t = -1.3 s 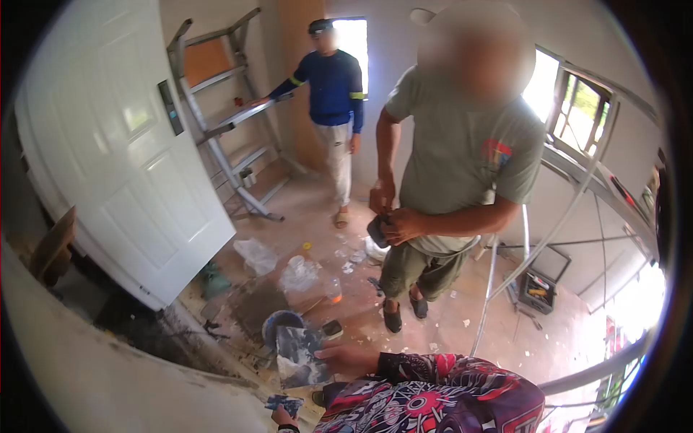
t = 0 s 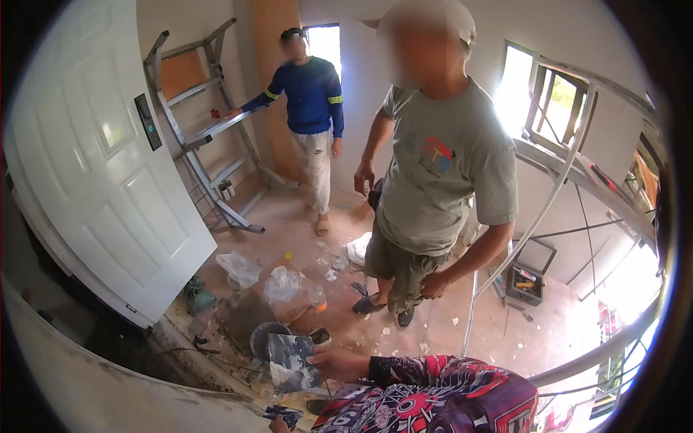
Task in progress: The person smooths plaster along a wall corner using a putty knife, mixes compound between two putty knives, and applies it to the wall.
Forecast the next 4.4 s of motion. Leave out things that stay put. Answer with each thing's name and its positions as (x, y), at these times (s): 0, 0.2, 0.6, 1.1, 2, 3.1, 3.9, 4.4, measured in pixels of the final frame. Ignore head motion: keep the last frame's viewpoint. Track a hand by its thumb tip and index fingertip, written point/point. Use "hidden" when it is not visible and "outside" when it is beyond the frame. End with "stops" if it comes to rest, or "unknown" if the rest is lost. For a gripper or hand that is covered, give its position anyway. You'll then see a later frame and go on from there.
wide plaster-covered putty knife: (295, 363) (293, 364) (294, 364) (295, 363) (294, 361) (288, 340) (287, 143) (289, 327)
right hand: (308, 358)/(301, 359) (307, 359)/(303, 361) (307, 360)/(299, 360) (309, 360)/(300, 359) (307, 359)/(298, 358) (304, 336)/(295, 333) (311, 152)/(300, 147) (306, 327)/(299, 328)

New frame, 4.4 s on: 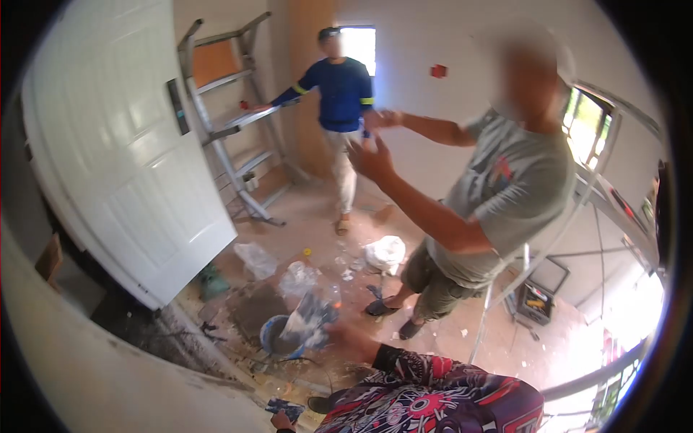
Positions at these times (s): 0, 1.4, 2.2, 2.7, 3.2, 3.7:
wide plaster-covered putty knife: (309, 323) hidden (393, 163) (360, 242) (338, 338) (333, 345)
small blue putty knife: (285, 409) hidden hidden (282, 393) (287, 404) (292, 409)

